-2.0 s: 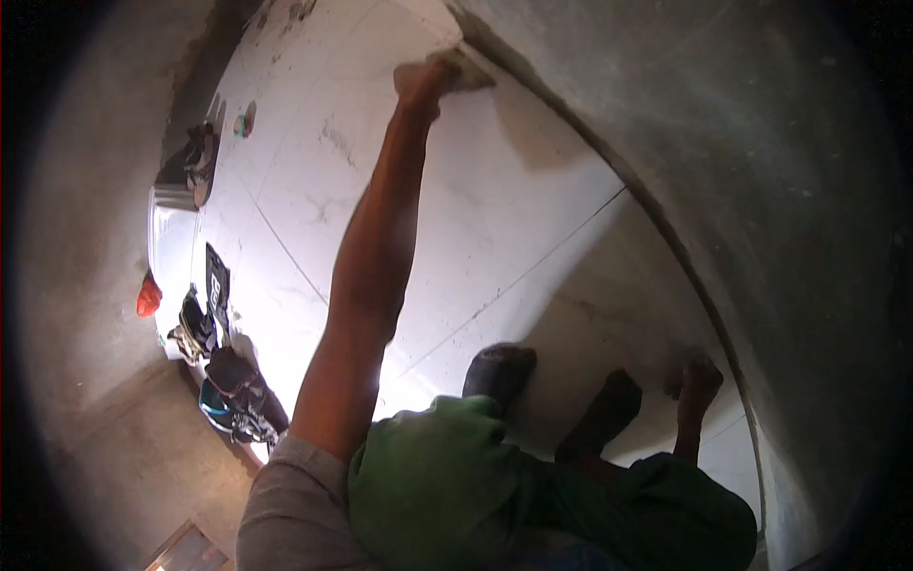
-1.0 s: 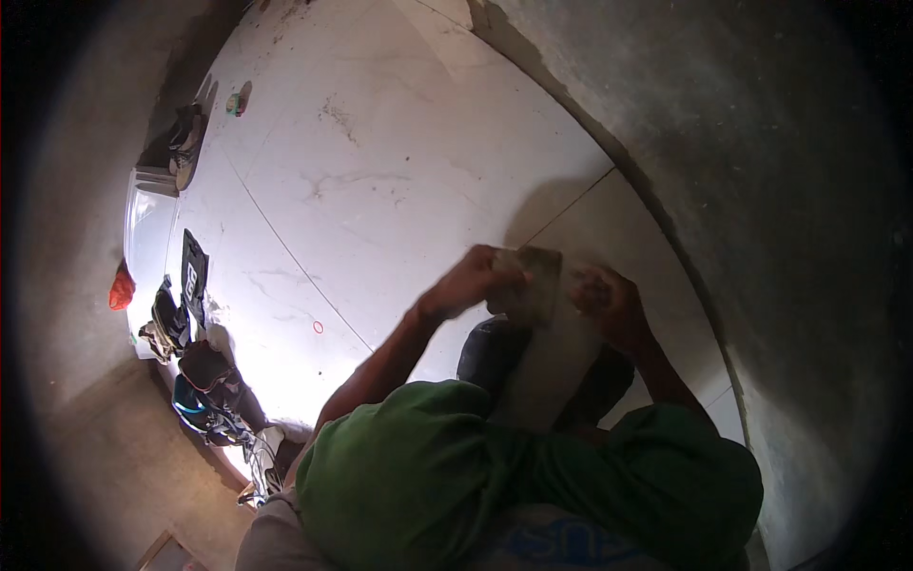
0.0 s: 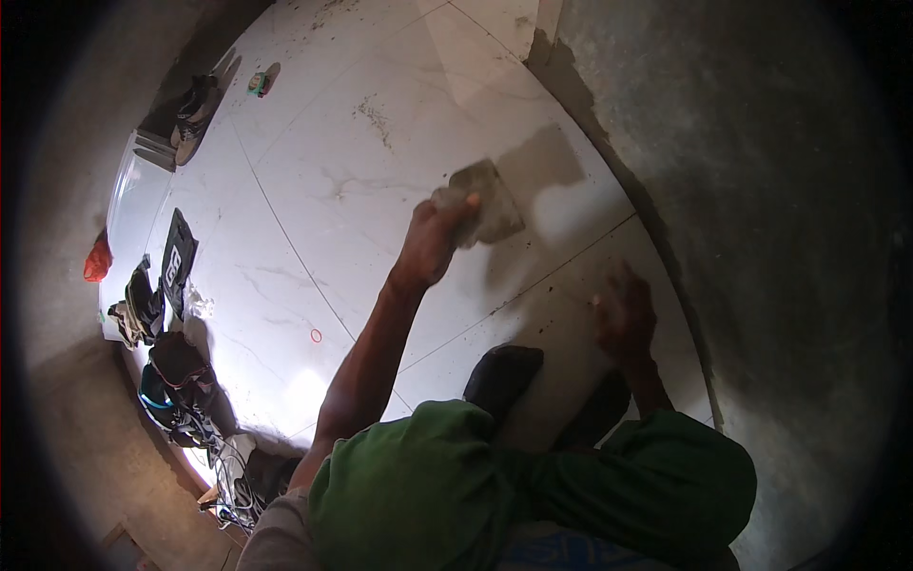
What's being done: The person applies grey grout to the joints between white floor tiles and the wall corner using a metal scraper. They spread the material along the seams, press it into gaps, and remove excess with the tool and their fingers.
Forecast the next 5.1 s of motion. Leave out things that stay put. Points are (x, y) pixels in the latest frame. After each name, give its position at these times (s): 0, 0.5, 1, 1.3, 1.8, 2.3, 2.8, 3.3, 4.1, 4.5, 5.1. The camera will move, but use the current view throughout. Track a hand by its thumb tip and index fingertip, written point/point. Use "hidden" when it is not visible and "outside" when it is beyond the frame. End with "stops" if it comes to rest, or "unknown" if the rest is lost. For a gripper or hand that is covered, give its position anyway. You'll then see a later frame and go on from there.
grout-covered flat scraper: (482, 203) (516, 65) (536, 62) (561, 106) (564, 106) (590, 138) (580, 122) (582, 155) (530, 81) (599, 152) (592, 146)
left hand: (476, 200)/(484, 212) (520, 72)/(519, 73) (559, 92)/(531, 60) (570, 130)/(547, 93) (580, 125)/(550, 92) (590, 157)/(573, 116) (585, 151)/(564, 103) (571, 177)/(573, 130) (556, 86)/(528, 71) (607, 185)/(595, 145) (602, 188)/(594, 152)
right hand: (596, 304)/(602, 278) (618, 314)/(630, 283) (616, 316)/(629, 284) (618, 314)/(631, 283) (619, 314)/(633, 283) (618, 313)/(631, 281) (618, 315)/(631, 285) (623, 323)/(640, 294) (678, 398)/(698, 384) stops

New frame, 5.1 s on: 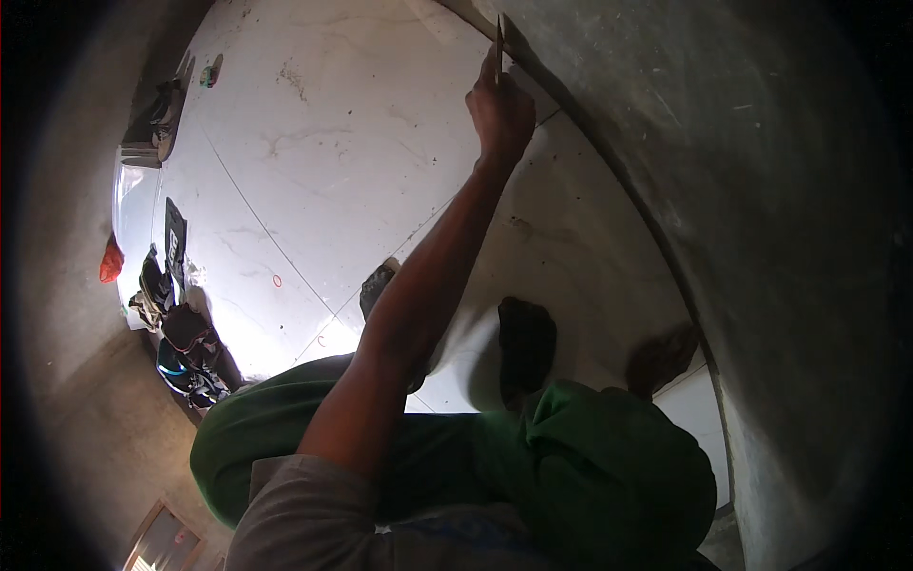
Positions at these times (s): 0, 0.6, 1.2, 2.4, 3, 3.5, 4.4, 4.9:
grout-covered flat scraper: (499, 47) (493, 160) (403, 188) (466, 86) (485, 73) (499, 91) (510, 97) (541, 133)
left hand: (519, 89)/(506, 53) (489, 164)/(500, 156) (396, 196)/(413, 182) (394, 156)/(406, 149) (292, 218)/(296, 208) (327, 310)/(334, 299) (328, 317)/(334, 306) (332, 274)/(337, 264)
right hand: (663, 339)/(690, 326) (605, 284)/(624, 262) (425, 156)/(431, 177) (486, 102)/(467, 83) (507, 86)/(497, 63) (521, 106)/(515, 81) (532, 112)/(522, 87) (562, 148)/(557, 127)

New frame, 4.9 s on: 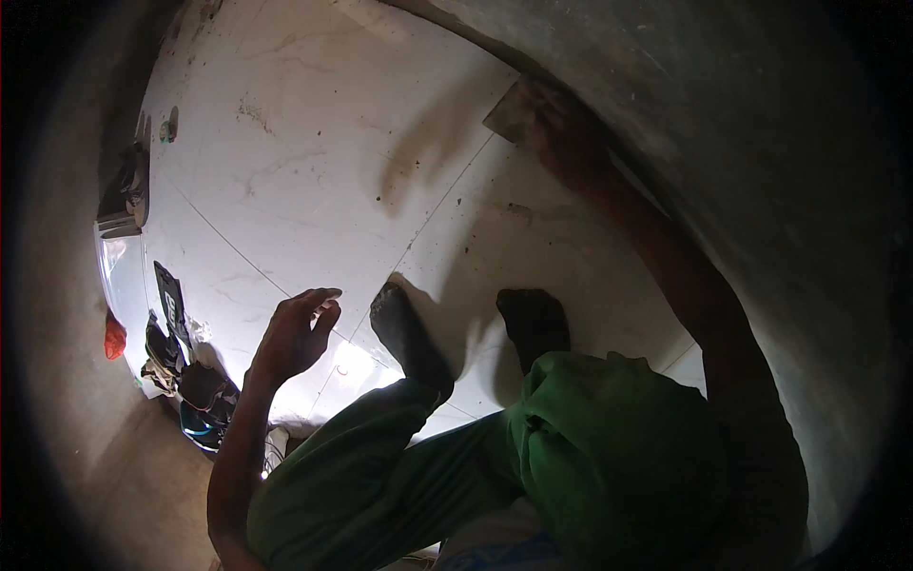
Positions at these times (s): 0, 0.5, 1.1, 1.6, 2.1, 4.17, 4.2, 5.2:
grout-covered flat scraper: (514, 114) (572, 168) (526, 128) (538, 143) (532, 140) (418, 270) (411, 265) (671, 329)
left hand: (335, 307)/(338, 295) (329, 326)/(330, 313) (331, 307)/(333, 294) (329, 302)/(331, 285) (329, 296)/(331, 280) (395, 267)/(395, 264) (385, 261)/(382, 261) (417, 261)/(428, 234)
right hand: (538, 125)/(528, 105) (596, 182)/(583, 156) (547, 149)/(536, 122) (549, 159)/(539, 127) (557, 150)/(538, 124) (467, 289)/(472, 274) (476, 283)/(481, 265) (676, 341)/(672, 315)

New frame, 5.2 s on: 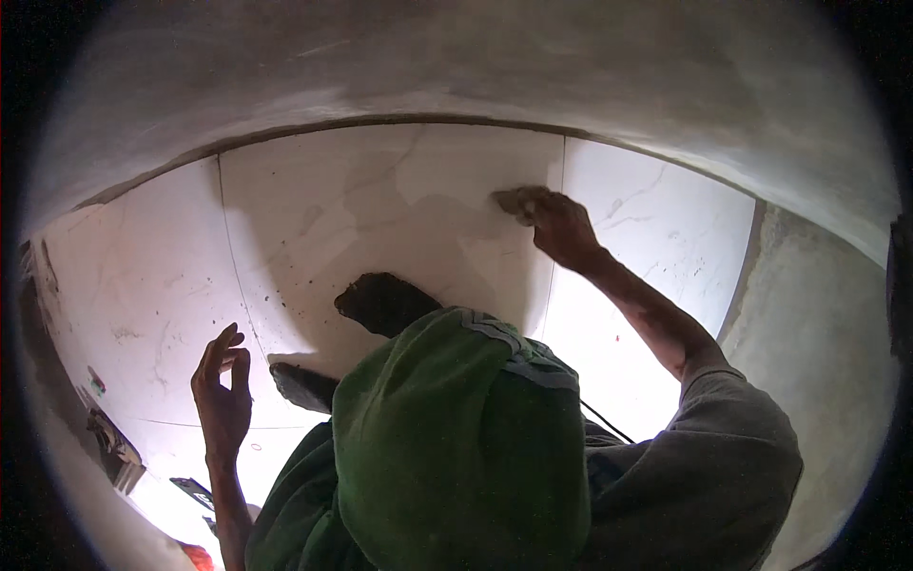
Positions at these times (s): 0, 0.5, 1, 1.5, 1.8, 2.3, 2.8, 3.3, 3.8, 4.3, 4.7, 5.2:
grout-covered flat scraper: (519, 203) (526, 148) (470, 145) (471, 148) (509, 172) (602, 167) (370, 165) (215, 180) (158, 225) (138, 233) (171, 248) (267, 238)
left hand: (238, 351)/(232, 327) (225, 333)/(226, 309) (223, 340)/(222, 315) (223, 339)/(223, 315) (225, 343)/(225, 321) (233, 342)/(235, 324) (243, 382)/(238, 363) (259, 446)/(257, 428) (147, 410)/(157, 399) (109, 329)/(118, 311) (128, 258)/(118, 236) (103, 186)/(93, 167)
right hand: (536, 208)/(508, 191) (541, 179)/(526, 148) (489, 164)/(480, 146) (494, 169)/(486, 149) (527, 185)/(505, 159) (584, 184)/(589, 172) (360, 188)/(363, 190) (226, 218)/(227, 202) (165, 237)/(158, 232) (153, 238)/(150, 233) (185, 244)/(179, 243) (263, 245)/(272, 228)

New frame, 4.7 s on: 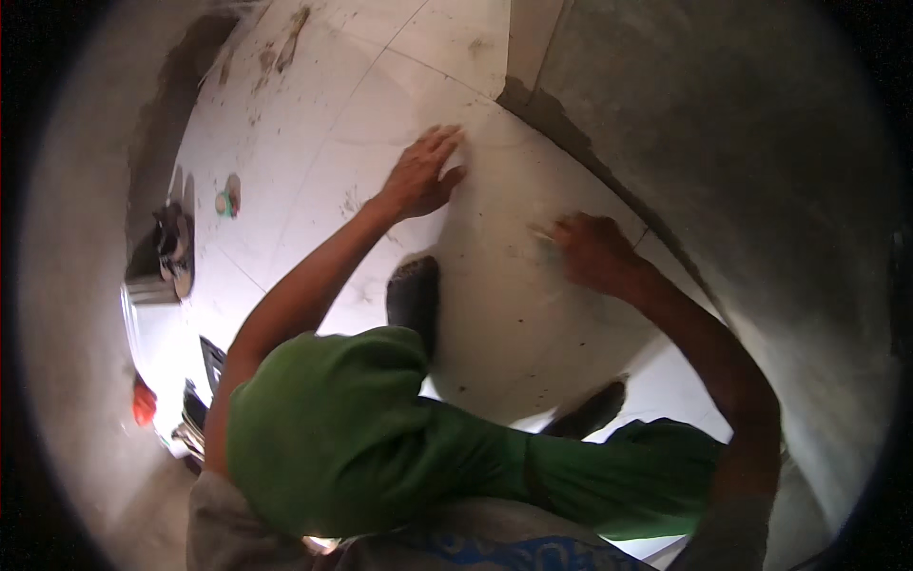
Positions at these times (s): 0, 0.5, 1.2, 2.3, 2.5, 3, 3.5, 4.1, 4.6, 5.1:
grout-covered flat scraper: (549, 236) (651, 329) (494, 242) (539, 135) (568, 126) (542, 129) (504, 165) (502, 89) (410, 134) (434, 110)
left hand: (461, 169)/(465, 136) (478, 71)/(482, 41) (479, 143)/(500, 111) (366, 272)/(383, 264) (386, 252)/(405, 245) (418, 165)/(432, 161) (424, 103)/(419, 117) outside outside (372, 7)/outside
right hand: (577, 255)/(563, 242) (655, 336)/(654, 324) (498, 255)/(514, 261) (560, 149)/(562, 145) (566, 150)/(569, 150) (550, 155)/(550, 146) (505, 175)/(515, 184) (481, 97)/(490, 105) (415, 145)/(422, 145) (448, 135)/(451, 142)

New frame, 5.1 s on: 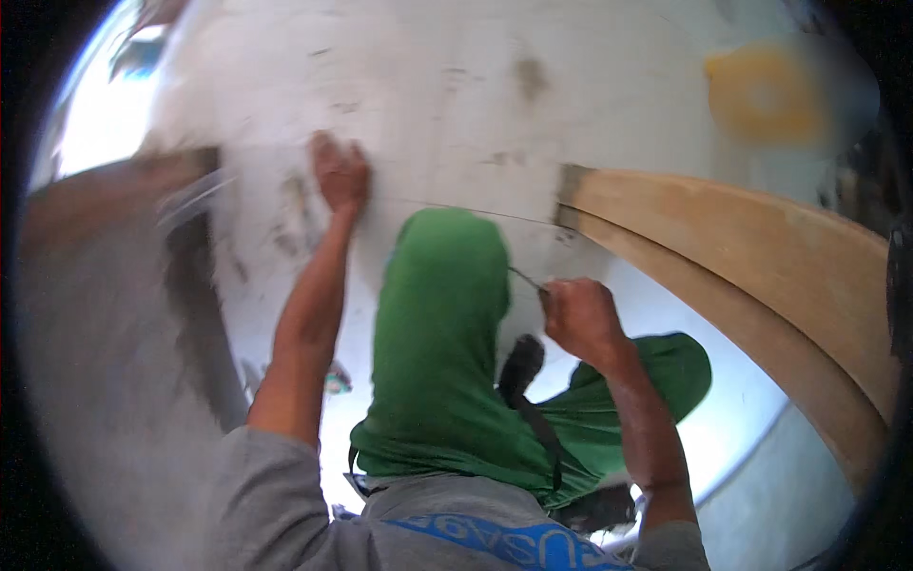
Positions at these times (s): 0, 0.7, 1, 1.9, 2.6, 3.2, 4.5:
grout-covered flat scraper: (529, 280) (515, 273) (523, 279) (493, 214) (544, 124) (622, 170) (622, 166)
left hand: (359, 142)/(326, 131) (339, 145)/(314, 124) (310, 138)/(298, 116) (424, 163)/(432, 166) (544, 117)/(540, 119) (619, 163)/(615, 159) (626, 162)/(616, 156)
right hand: (556, 304)/(557, 304) (534, 287)/(537, 286) (536, 293)/(540, 293) (488, 234)/(498, 244) (453, 199)/(470, 166) stops

